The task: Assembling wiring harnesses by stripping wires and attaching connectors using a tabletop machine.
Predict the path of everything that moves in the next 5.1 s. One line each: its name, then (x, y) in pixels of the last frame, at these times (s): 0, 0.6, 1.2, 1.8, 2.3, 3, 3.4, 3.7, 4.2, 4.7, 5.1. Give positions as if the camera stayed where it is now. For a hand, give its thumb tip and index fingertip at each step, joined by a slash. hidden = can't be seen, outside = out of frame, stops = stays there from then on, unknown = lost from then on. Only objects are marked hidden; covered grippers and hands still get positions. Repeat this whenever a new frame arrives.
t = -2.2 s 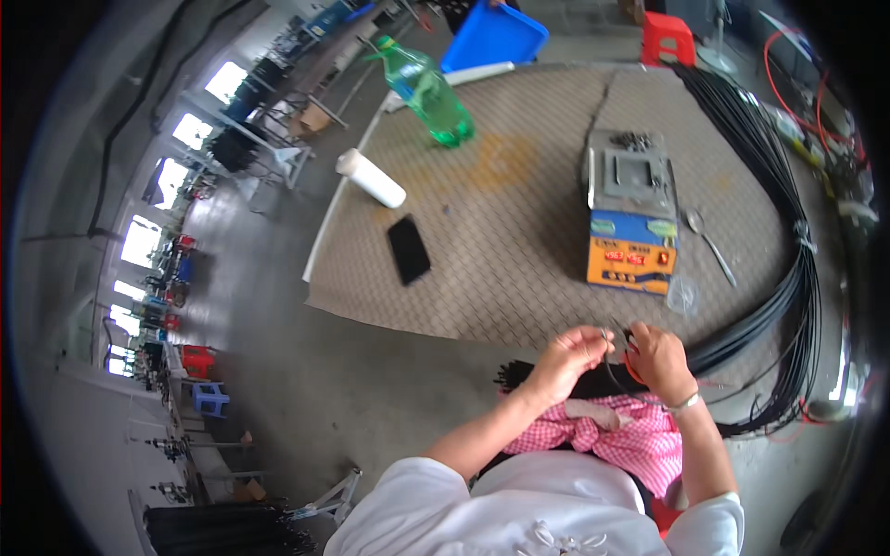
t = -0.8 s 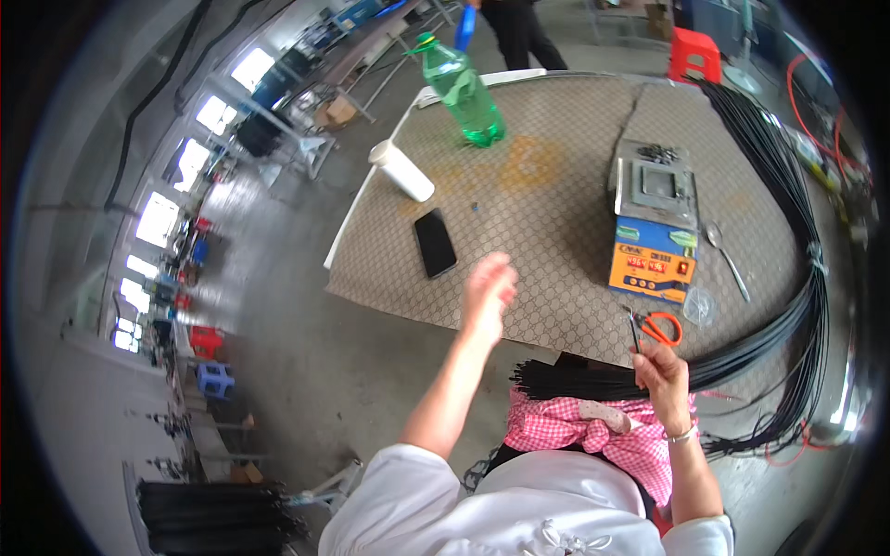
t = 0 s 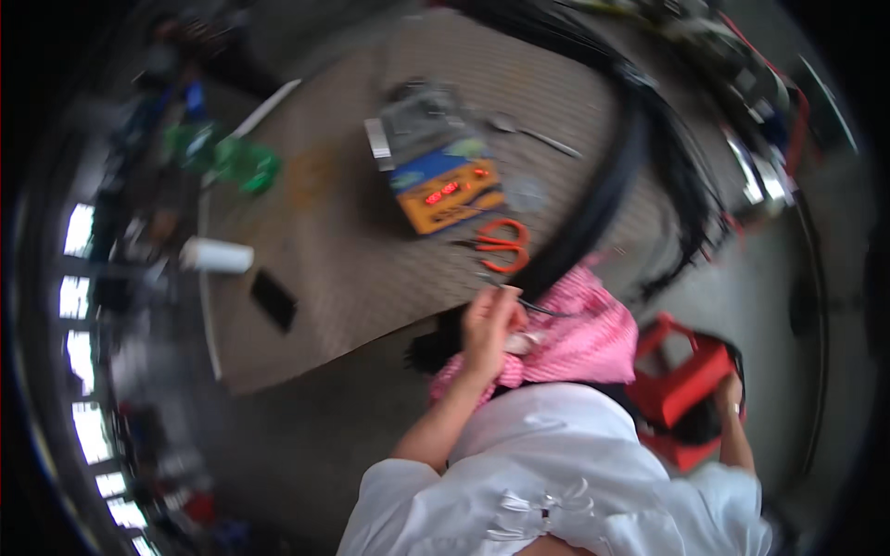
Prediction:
thin black cable: (530, 306) (492, 292) (498, 291) (501, 294) (497, 273) (498, 288) (501, 287) stops
left hand: (508, 292)/(515, 295) (494, 294)/(503, 288) (491, 293)/(497, 289) (495, 296)/(502, 295) (479, 281)/(486, 269) (455, 273)/(477, 280) (460, 275)/(478, 279) (469, 278)/(487, 278) (465, 280)/(488, 282) stops
right hand: (719, 366)/(717, 367) (511, 307)/(509, 298) (513, 303)/(514, 301) (513, 303)/(512, 302) (508, 284)/(508, 279) (511, 295)/(507, 291) (513, 292)/(509, 289) (517, 290)/(513, 289) (517, 296)/(513, 293) stops

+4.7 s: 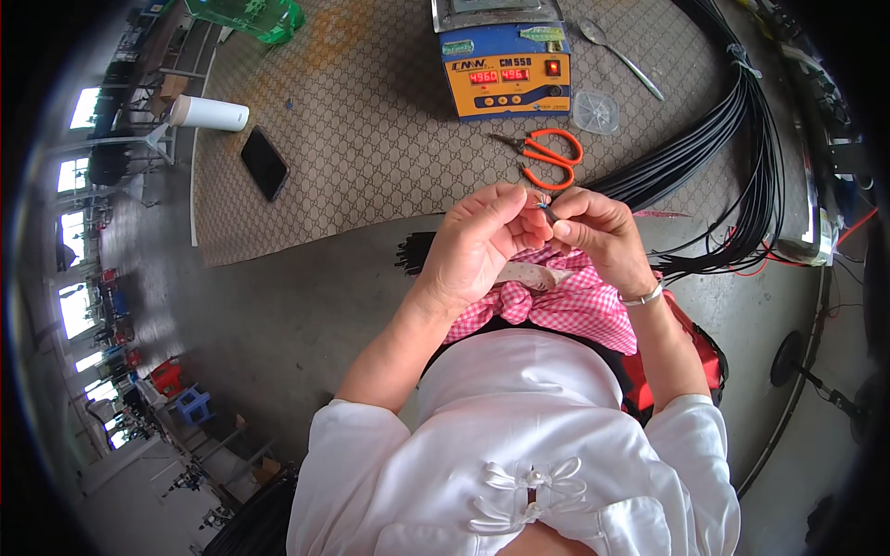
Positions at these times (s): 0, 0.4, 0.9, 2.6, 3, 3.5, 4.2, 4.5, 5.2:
thin black cable: (551, 214) (549, 216) (547, 217) (552, 209) (549, 208) (541, 216) (543, 215) (539, 204) outside
left hand: (507, 186)/(537, 197) (512, 182)/(533, 202) (509, 185)/(529, 201) (516, 188)/(532, 190) (508, 184)/(528, 188) (503, 191)/(517, 197) (508, 188)/(521, 196) (501, 187)/(515, 194) (512, 231)/(523, 233)
right hand: (558, 228)/(554, 222) (558, 227)/(554, 221) (557, 229)/(554, 223) (570, 214)/(552, 216) (567, 214)/(551, 219) (558, 221)/(545, 227) (555, 227)/(549, 209) (556, 222)/(552, 209) (589, 12)/(582, 5)

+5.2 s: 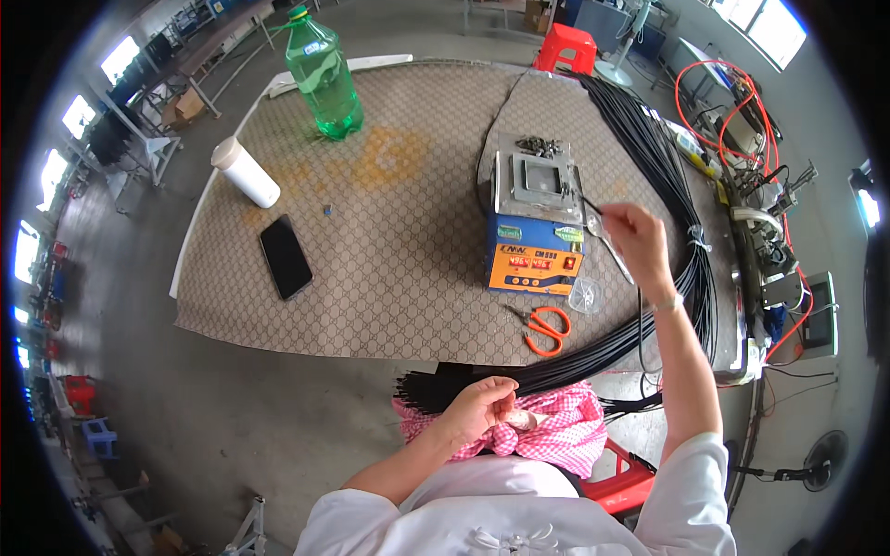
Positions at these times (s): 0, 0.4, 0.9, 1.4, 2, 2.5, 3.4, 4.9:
thin black cable: (594, 207) (572, 191) (564, 192) (564, 189) (564, 202) (567, 228) (564, 185) (562, 282)
left hand: (509, 382)/(516, 385) (496, 363)/(498, 359) (495, 363)/(497, 358) (493, 363)/(497, 358) (501, 365)/(506, 362) (503, 343)/(505, 337) (483, 336)/(481, 329) (513, 274)/(540, 279)
right hand: (608, 222)/(603, 214) (582, 196)/(581, 190) (574, 197)/(573, 193) (573, 195)/(573, 191) (580, 208)/(570, 214) (577, 238)/(573, 233) (581, 185)/(576, 186) (565, 292)/(569, 283)

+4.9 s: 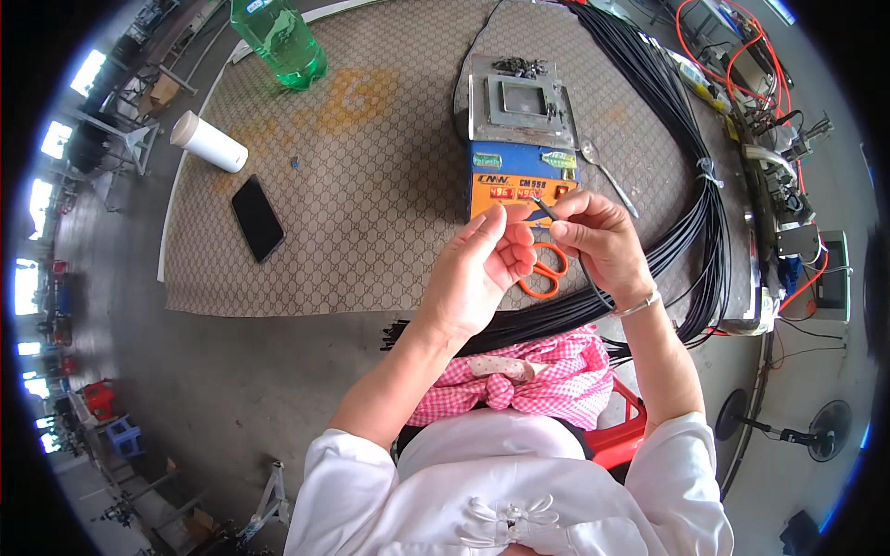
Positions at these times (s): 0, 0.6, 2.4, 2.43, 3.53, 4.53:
thin black cable: (551, 214) (538, 232) (539, 249) (539, 249) (546, 259) (548, 260)
left hand: (488, 207)/(523, 211) (496, 215)/(523, 226) (494, 223)/(527, 235) (494, 222)/(528, 235) (523, 244)/(542, 248) (515, 237)/(540, 246)
right hand: (556, 226)/(560, 215) (547, 246)/(549, 234) (550, 259)/(544, 252) (551, 259)/(545, 253) (553, 270)/(551, 265) (554, 274)/(555, 268)

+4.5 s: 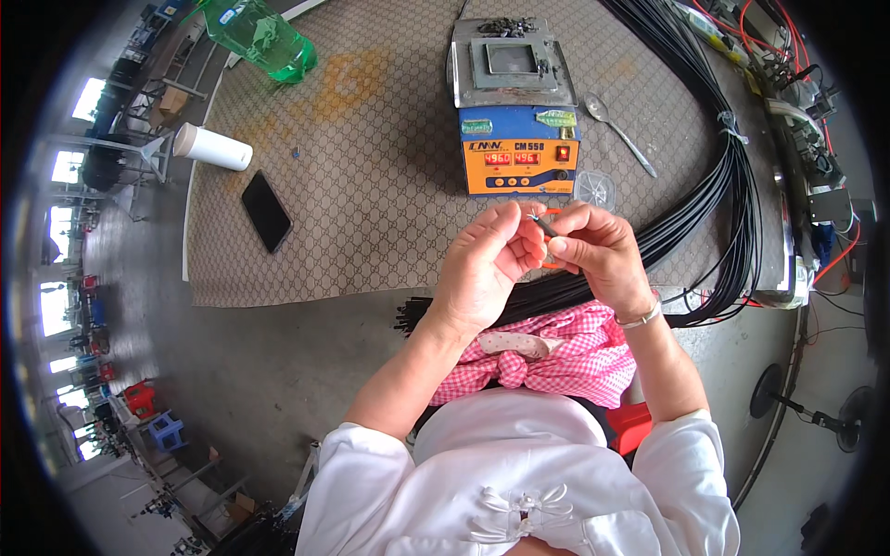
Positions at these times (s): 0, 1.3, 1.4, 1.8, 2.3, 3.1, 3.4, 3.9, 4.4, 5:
thin black cable: (547, 228) (543, 66) (544, 66) (544, 66) (543, 74) (564, 111) (592, 142) (631, 186) (633, 286) hidden
left hand: (505, 205)/(536, 213) (492, 255)/(490, 245) (492, 255)/(490, 245) (490, 254)/(489, 245) (487, 252)/(487, 244) (492, 254)/(491, 246) (503, 263)/(503, 255) (527, 274)/(528, 265) (543, 303)/(544, 295) (540, 340)/(540, 333)
right hand: (556, 242)/(557, 236) (570, 60)/(555, 60) (571, 60)/(556, 61) (568, 60)/(555, 60) (559, 78)/(555, 71) (579, 115)/(570, 117) (606, 149)/(591, 148) (645, 193)/(626, 194) (647, 290)/(640, 292) (690, 244)/(684, 251)

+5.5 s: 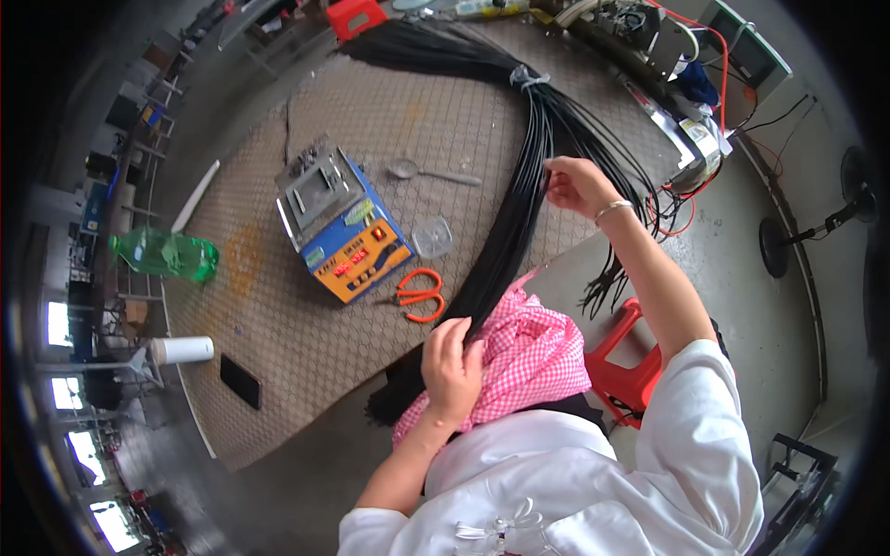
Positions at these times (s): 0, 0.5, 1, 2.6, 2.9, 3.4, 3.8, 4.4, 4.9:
thin black cable: (545, 174) (535, 283) (449, 381) (438, 374) (435, 371) (408, 338) (406, 347) stops
left hand: (483, 342)/(469, 319) (422, 404)/(422, 398) (442, 398)/(438, 392) (428, 372)/(433, 376) (421, 367)/(417, 370) (390, 350)/(388, 336) (388, 350)/(388, 343) (386, 349)/(390, 346) (389, 356)/(394, 349)
right hand: (548, 164)/(551, 174) (576, 210)/(566, 212) (470, 385)/(464, 375) (451, 372)/(447, 366) (452, 368)/(447, 362) (424, 339)/(426, 344) (420, 343)/(421, 349) (416, 346)/(415, 352) (424, 350)/(425, 342)

